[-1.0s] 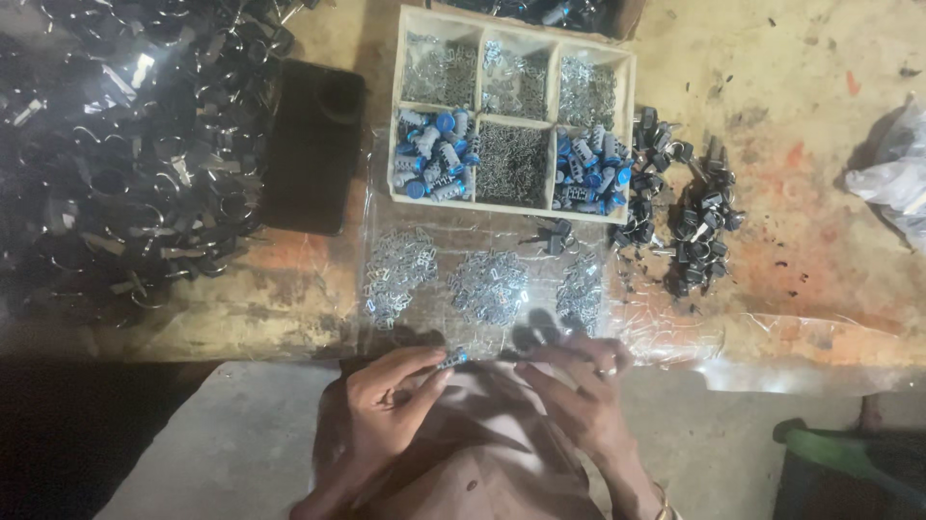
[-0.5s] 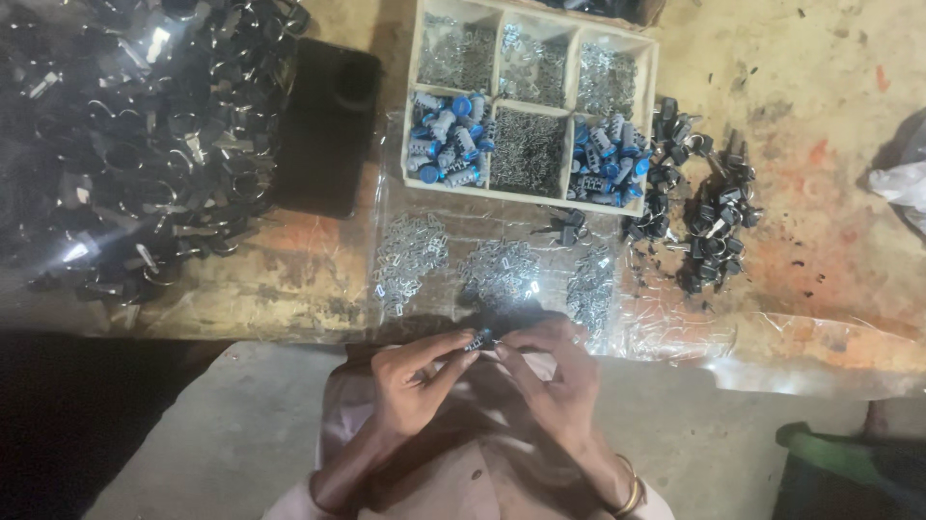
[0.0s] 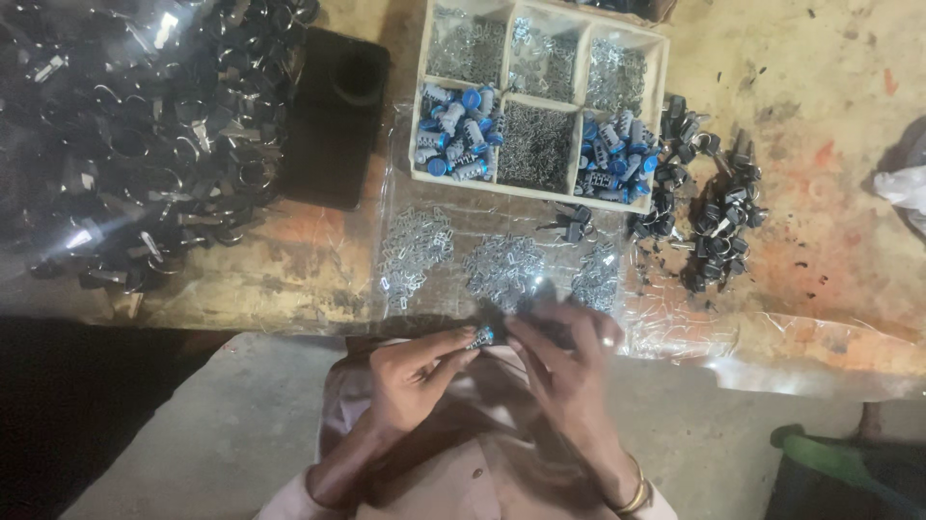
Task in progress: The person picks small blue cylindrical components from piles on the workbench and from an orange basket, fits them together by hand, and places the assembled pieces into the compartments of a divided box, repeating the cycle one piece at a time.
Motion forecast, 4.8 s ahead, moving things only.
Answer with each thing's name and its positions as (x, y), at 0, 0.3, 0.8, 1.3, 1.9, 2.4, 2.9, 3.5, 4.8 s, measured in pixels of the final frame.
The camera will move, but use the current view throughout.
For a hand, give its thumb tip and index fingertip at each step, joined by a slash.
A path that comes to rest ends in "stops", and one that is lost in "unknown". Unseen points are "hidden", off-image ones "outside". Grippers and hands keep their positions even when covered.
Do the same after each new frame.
blue and grey lock cylinder: (482, 338) (476, 335) (479, 333) (480, 334) (479, 337) (461, 332) (475, 333) stops
left hand: (467, 353)/(467, 331) (463, 352)/(464, 327) (468, 350)/(466, 329) (468, 351)/(466, 330) (466, 354)/(466, 333) (449, 348)/(446, 324) (461, 349)/(461, 324) (462, 356)/(467, 334) (472, 352)/(467, 332)
right hand: (508, 350)/(511, 325) (522, 362)/(519, 349) (497, 346)/(507, 327) (496, 348)/(497, 333) (491, 351)/(493, 337) (483, 351)/(487, 313) (509, 350)/(509, 338) (488, 357)/(497, 340) (502, 351)/(502, 337)

